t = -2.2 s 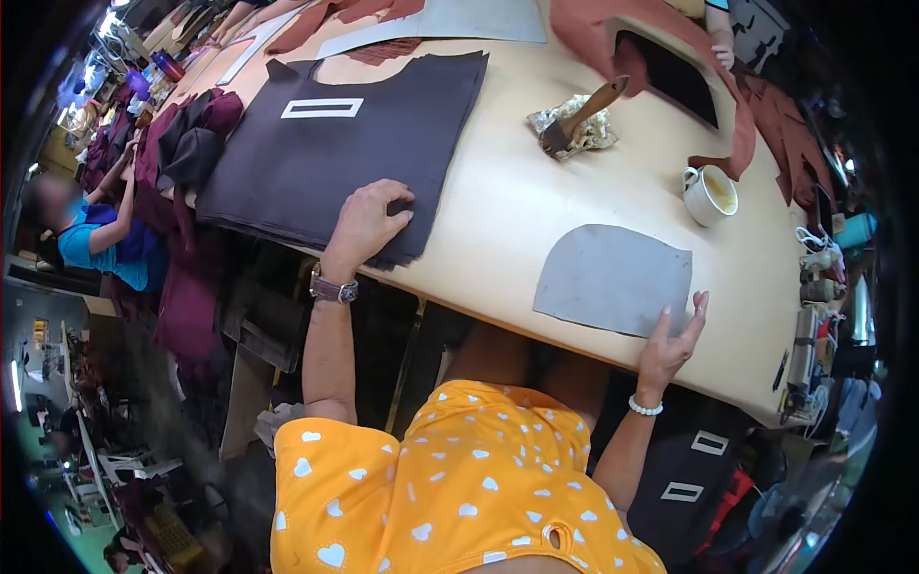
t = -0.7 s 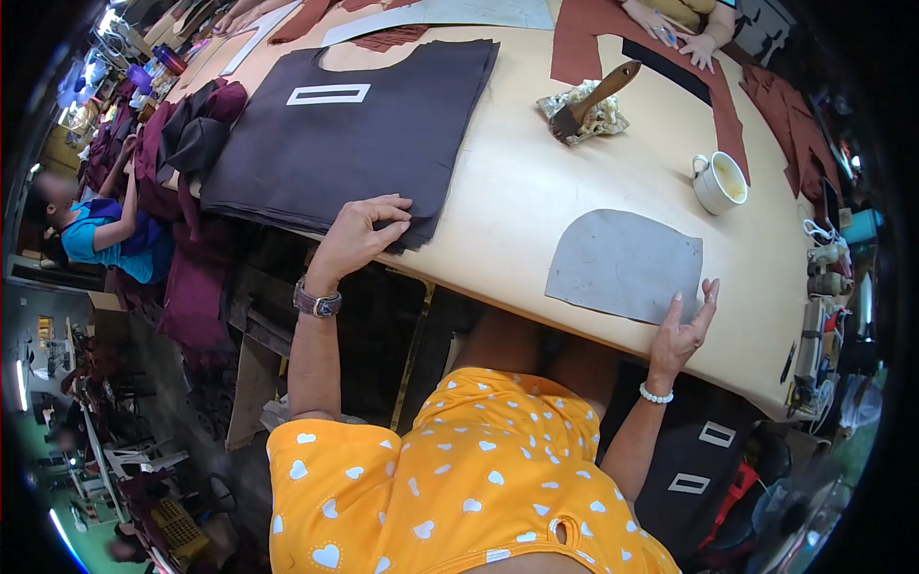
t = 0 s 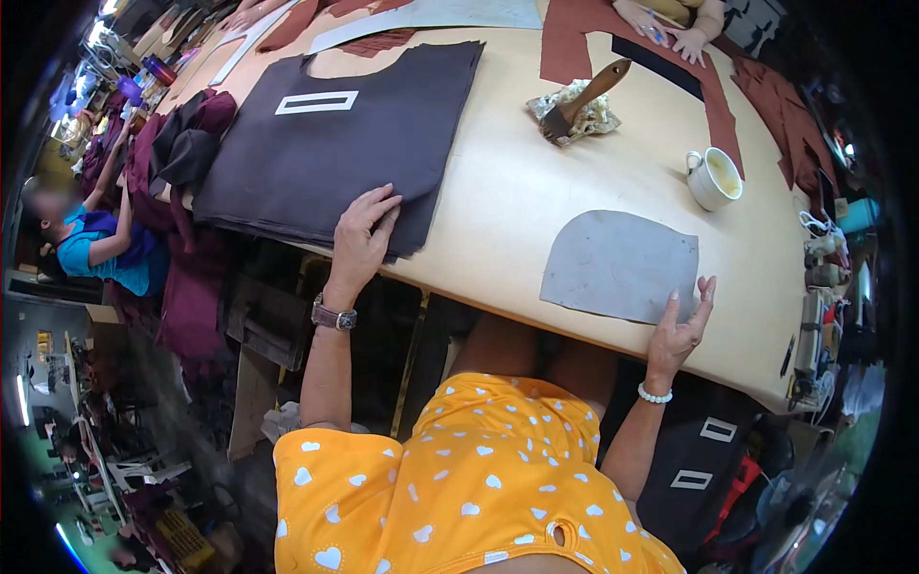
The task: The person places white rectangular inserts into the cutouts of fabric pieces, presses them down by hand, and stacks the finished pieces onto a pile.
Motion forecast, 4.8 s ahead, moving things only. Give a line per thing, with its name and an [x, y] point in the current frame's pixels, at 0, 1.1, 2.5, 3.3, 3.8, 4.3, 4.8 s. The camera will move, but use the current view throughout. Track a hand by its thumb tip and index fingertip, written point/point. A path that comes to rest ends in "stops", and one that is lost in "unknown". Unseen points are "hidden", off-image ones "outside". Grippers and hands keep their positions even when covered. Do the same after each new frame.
dark fabric panel with white rectangular frame: [322, 138] [409, 229] [607, 288] [602, 294] stops
left hand: [394, 205]/[389, 190] [524, 344]/[545, 332] [580, 315]/[582, 268] unknown
right hand: [678, 295]/[712, 278] [561, 164]/[583, 111] [697, 174]/[720, 178] [697, 280]/[681, 257] [663, 313]/[674, 277] [666, 310]/[675, 270] [648, 314]/[655, 269]

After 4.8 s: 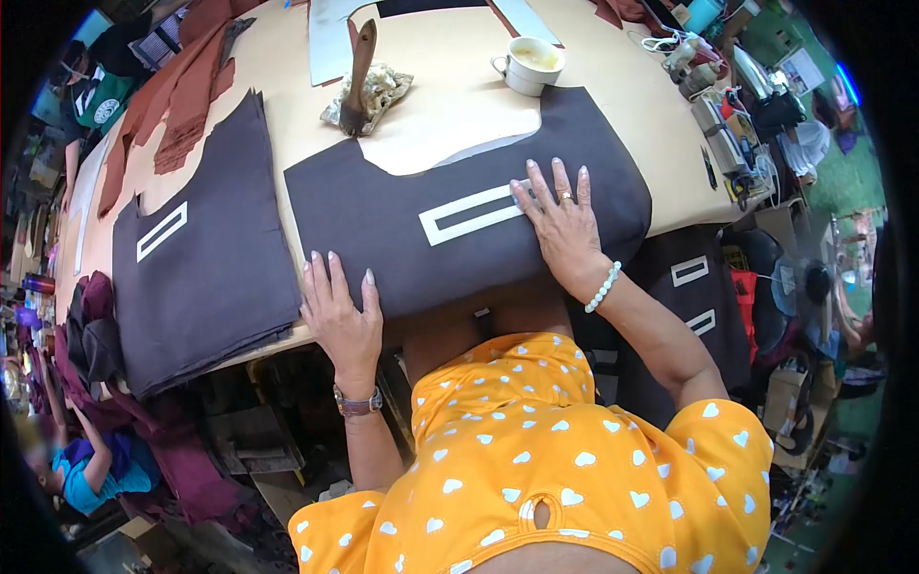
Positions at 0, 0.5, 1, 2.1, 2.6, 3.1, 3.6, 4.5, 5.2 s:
dark fabric panel with white rectangular frame: [481, 240] [474, 242] [478, 239] [507, 236] [645, 299] [702, 448] [700, 393] [708, 387] [708, 387]
left hand: [363, 278]/[331, 254] [364, 278]/[331, 255] [364, 279]/[332, 256] [328, 242]/[302, 211] [433, 244]/[428, 199] [667, 421]/[695, 401] [625, 402]/[645, 359] [622, 324]/[624, 278] [268, 226]/[260, 221]
right hand: [540, 222]/[517, 180] [475, 243]/[452, 199] [454, 254]/[419, 223] [602, 128]/[620, 106] [704, 259]/[722, 245] [763, 426]/[779, 413] [752, 341]/[764, 331] [722, 249]/[750, 246] [527, 211]/[551, 163]

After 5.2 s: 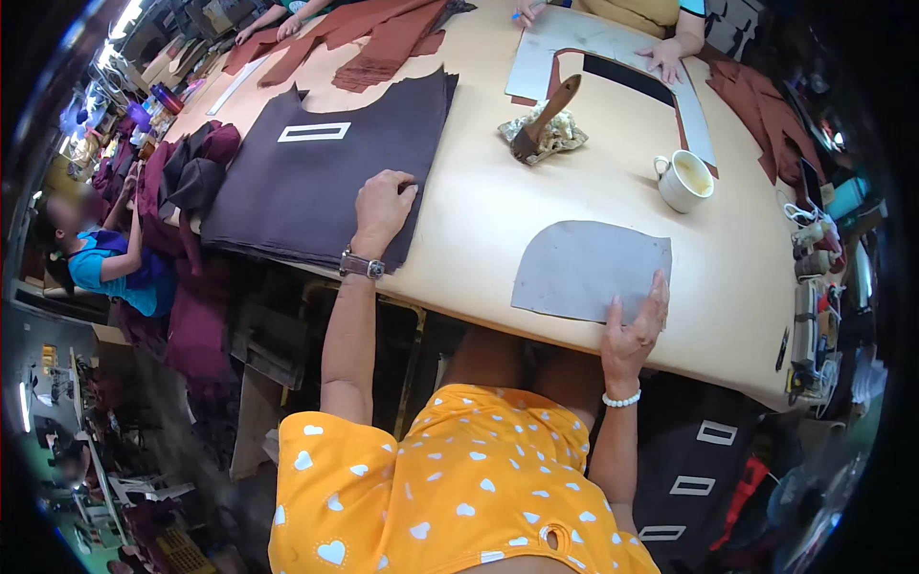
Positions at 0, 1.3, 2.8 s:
dark fabric panel with white rectangular frame: [316, 168] [326, 170] [584, 299]
left hand: [413, 186]/[408, 178] [421, 207]/[423, 197] [498, 242]/[476, 209]
right hand: [620, 300]/[659, 271] [530, 267]/[570, 217] [724, 263]/[755, 241]

